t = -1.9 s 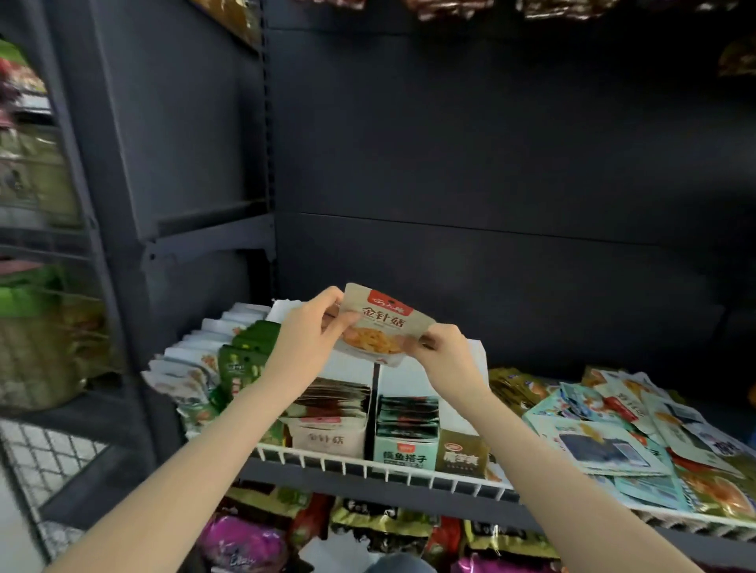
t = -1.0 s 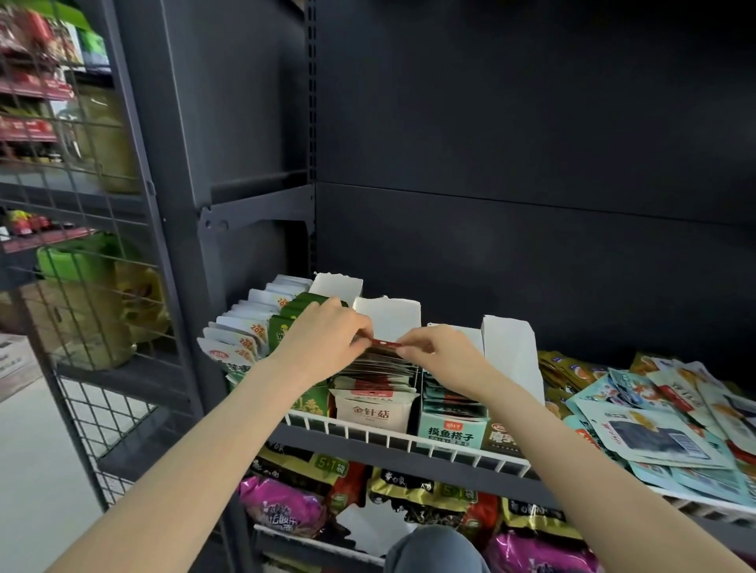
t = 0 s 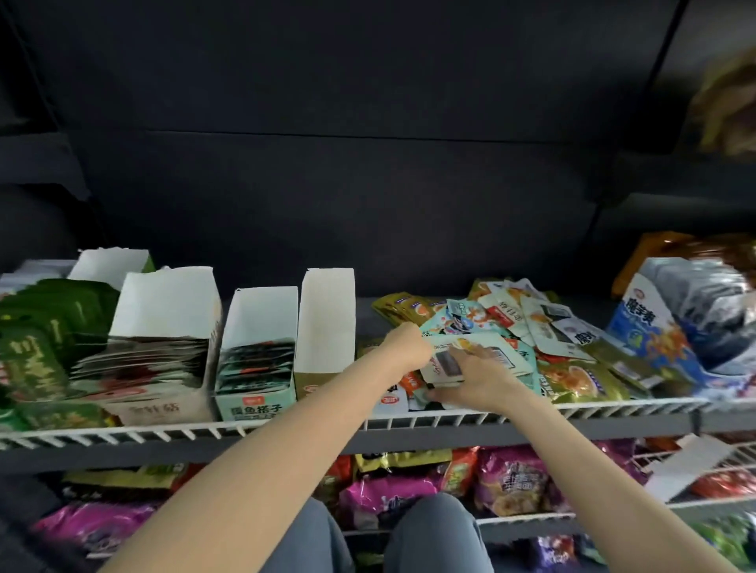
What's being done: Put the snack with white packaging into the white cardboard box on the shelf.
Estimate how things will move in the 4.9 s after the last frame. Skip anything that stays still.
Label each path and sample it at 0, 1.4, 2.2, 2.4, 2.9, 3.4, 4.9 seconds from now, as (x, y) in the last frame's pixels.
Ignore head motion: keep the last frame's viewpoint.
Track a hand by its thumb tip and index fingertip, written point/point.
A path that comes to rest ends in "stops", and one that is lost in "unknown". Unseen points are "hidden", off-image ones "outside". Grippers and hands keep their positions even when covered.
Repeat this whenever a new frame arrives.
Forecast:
white enoki mushroom snack packet: (470, 359) (141, 283) (139, 327) stops
white enoki mushroom snack packet: hidden (447, 370) (447, 370) (447, 370) (476, 357) (421, 280) (145, 309)
left hand: (419, 351)/(415, 349) (70, 281)/(73, 272) (145, 309)/(153, 299) (268, 307)/(280, 289) (405, 351)/(406, 348) (389, 281)/(393, 273) (236, 284)/(238, 279)
right hand: (423, 393)/(449, 352) (167, 281)/(167, 281) (186, 300)/(183, 306) (330, 302)/(322, 298) (446, 365)/(448, 373) (442, 262)/(434, 266) (273, 287)/(264, 293)

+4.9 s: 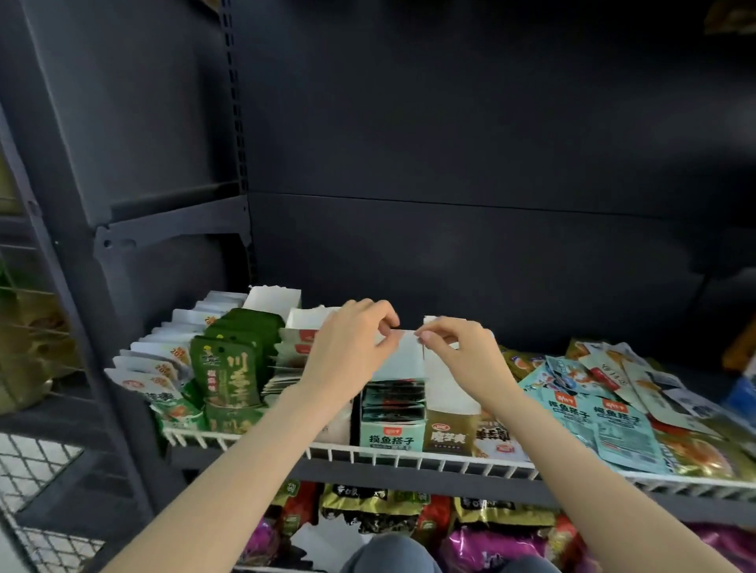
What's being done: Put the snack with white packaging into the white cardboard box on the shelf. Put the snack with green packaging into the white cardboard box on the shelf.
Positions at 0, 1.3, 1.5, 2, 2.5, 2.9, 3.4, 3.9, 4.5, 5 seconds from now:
mint green fish snack packet: (567, 416) (574, 406) (585, 362) (463, 308) (395, 361) (397, 370) (400, 380) (400, 380) hidden hidden
mint green fish snack packet: hidden hidden hidden hidden (561, 395) (561, 395) (555, 411) (547, 366) (407, 338) (408, 362)
left hand: (408, 327)/(407, 323) (570, 398)/(549, 394) (590, 376)/(582, 374) (432, 316)/(429, 308) (385, 342)/(387, 337) (459, 360)/(465, 351) (542, 430)/(521, 400) (551, 345)/(547, 328) (391, 323)/(390, 321) (419, 355)/(418, 338)
right hand: (429, 331)/(418, 336) (589, 389)/(577, 380) (577, 346)/(564, 360) (463, 306)/(454, 297) (409, 358)/(399, 346) (480, 357)/(464, 354) (577, 438)/(567, 407) (552, 364)/(559, 367) (433, 344)/(427, 349) (451, 362)/(422, 351)

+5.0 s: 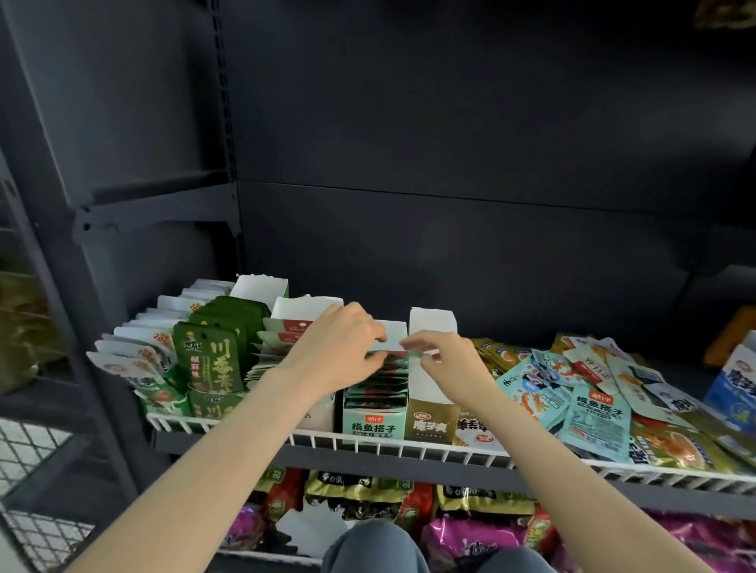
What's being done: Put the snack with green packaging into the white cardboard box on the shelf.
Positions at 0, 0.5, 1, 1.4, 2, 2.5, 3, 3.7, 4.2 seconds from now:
mint green fish snack packet: (390, 352) (372, 365) (372, 365) (372, 365) hidden hidden hidden hidden hidden
mint green fish snack packet: (534, 395) (534, 395) (544, 406) (521, 337) (375, 337) (391, 362) (391, 362) (391, 362) hidden
mint green fish snack packet: hidden hidden hidden (535, 401) (535, 401) (535, 401) (534, 404) (535, 355) (392, 307)
left hand: (398, 344)/(398, 327) (522, 392)/(508, 383) (518, 406)/(500, 385) (510, 317)/(503, 310) (371, 314)/(375, 317) (399, 341)/(401, 335) (514, 393)/(507, 392) (532, 327)/(531, 325) (369, 292)/(373, 296)
right hand: (431, 352)/(404, 340) (548, 404)/(536, 369) (538, 413)/(542, 362) (524, 339)/(521, 340) (400, 334)/(388, 330) (428, 348)/(405, 334) (539, 413)/(542, 376) (542, 348)/(543, 338) (417, 313)/(412, 318)

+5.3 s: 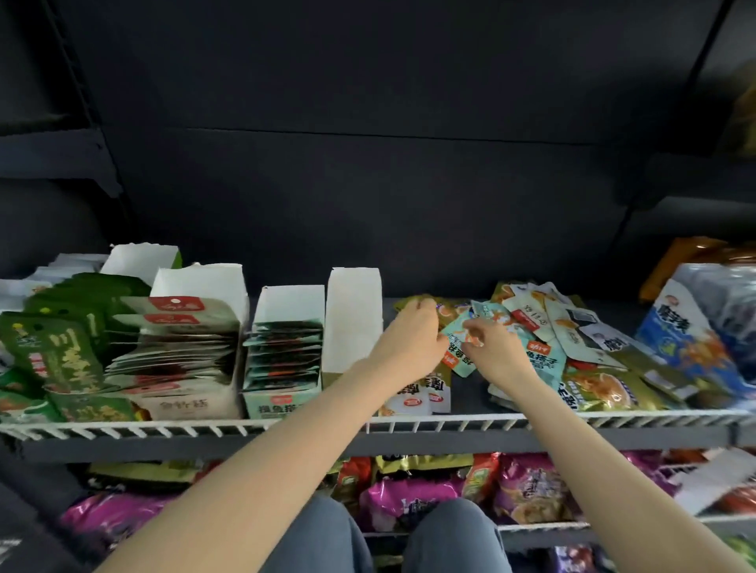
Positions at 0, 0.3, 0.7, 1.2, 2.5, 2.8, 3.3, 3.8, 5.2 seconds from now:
mint green fish snack packet: (461, 344) (471, 337) (470, 317) (318, 276) (283, 321) (283, 321) hidden hidden hidden
mint green fish snack packet: (539, 365) (539, 365) (539, 365) (539, 365) (515, 373) (482, 336) (372, 262) (288, 297) (288, 307)
white enoki mushroom snack packet: (528, 314) (528, 314) (528, 314) (528, 314) (528, 314) (528, 314) (528, 314) (528, 314) (517, 295)
left hand: (446, 333)/(437, 309) (448, 353)/(433, 340) (462, 293)/(460, 287) (297, 260)/(301, 255) (436, 379)/(429, 348) (452, 332)/(451, 331) (338, 254)/(335, 252) (258, 294)/(266, 296) (504, 342)/(491, 298)
right hand: (463, 345)/(465, 320) (465, 366)/(477, 324) (470, 315)/(472, 285) (334, 282)/(334, 289) (483, 378)/(491, 351) (505, 317)/(493, 292) (380, 269)/(374, 257) (309, 295)/(295, 293) (531, 288)/(521, 297)

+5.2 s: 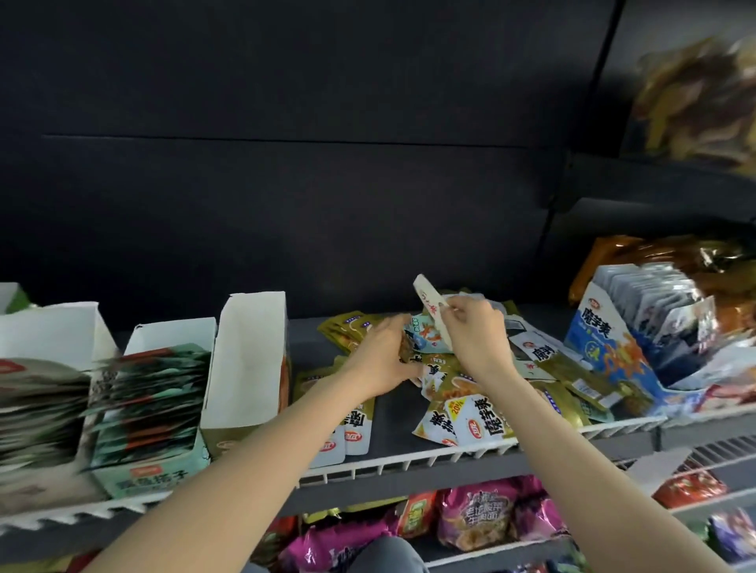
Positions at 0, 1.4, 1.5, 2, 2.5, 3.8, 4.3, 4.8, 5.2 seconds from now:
white enoki mushroom snack packet: (435, 310) outside outside outside outside outside outside hidden hidden
white enoki mushroom snack packet: (505, 343) (505, 343) (505, 343) (505, 343) (505, 343) (286, 267) outside outside outside
left hand: (425, 362)/(412, 313) outside outside outside (370, 316)/(368, 292) (225, 249)/(196, 261) outside outside (207, 293)/(223, 279)
right hand: (448, 301)/(441, 311) (26, 325)/(40, 324) (24, 322)/(31, 314) (78, 331)/(34, 326) (407, 341)/(417, 310) (316, 279)/(311, 264) (10, 270)/(10, 281) (29, 330)/(9, 332) (287, 301)/(269, 291)

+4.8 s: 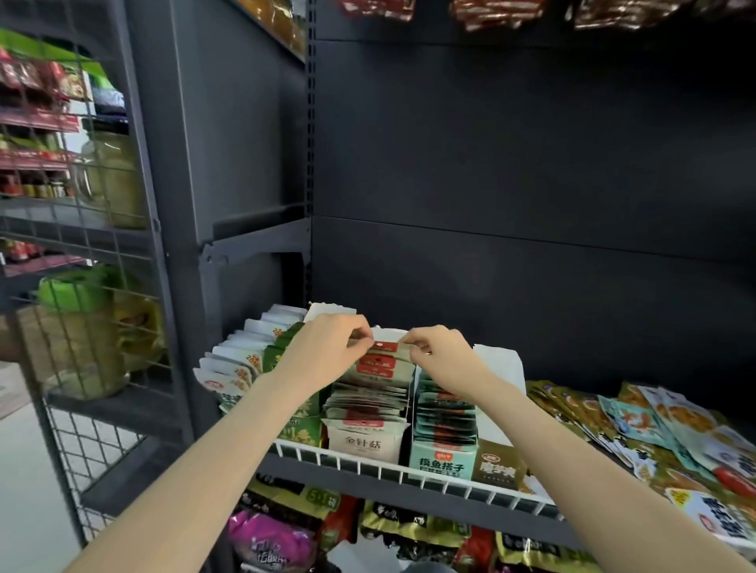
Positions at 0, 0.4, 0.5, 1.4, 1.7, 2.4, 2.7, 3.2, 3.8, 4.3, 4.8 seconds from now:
white enoki mushroom snack packet: (689, 419) (689, 419) (689, 419) (644, 425) (640, 445) (606, 358) (521, 313) (402, 316) (382, 344) (359, 355) (359, 355)
left hand: (375, 337)/(376, 339) (527, 345)/(530, 337) (579, 366)/(574, 352) (621, 415)/(605, 407) (614, 430)/(600, 419) (576, 341)/(572, 347) (492, 313)/(475, 270) (373, 316)/(368, 314) (359, 329)/(359, 336) (496, 346)/(501, 345) (600, 420)/(581, 386)
right hand: (417, 345)/(397, 343) (560, 362)/(542, 351) (602, 386)/(587, 370) (663, 435)/(650, 432) (640, 454)/(660, 426) (645, 390)/(645, 387) (585, 333)/(582, 326) (444, 300)/(442, 303) (412, 333)/(399, 339) (521, 352)/(502, 344) (643, 435)/(668, 409)

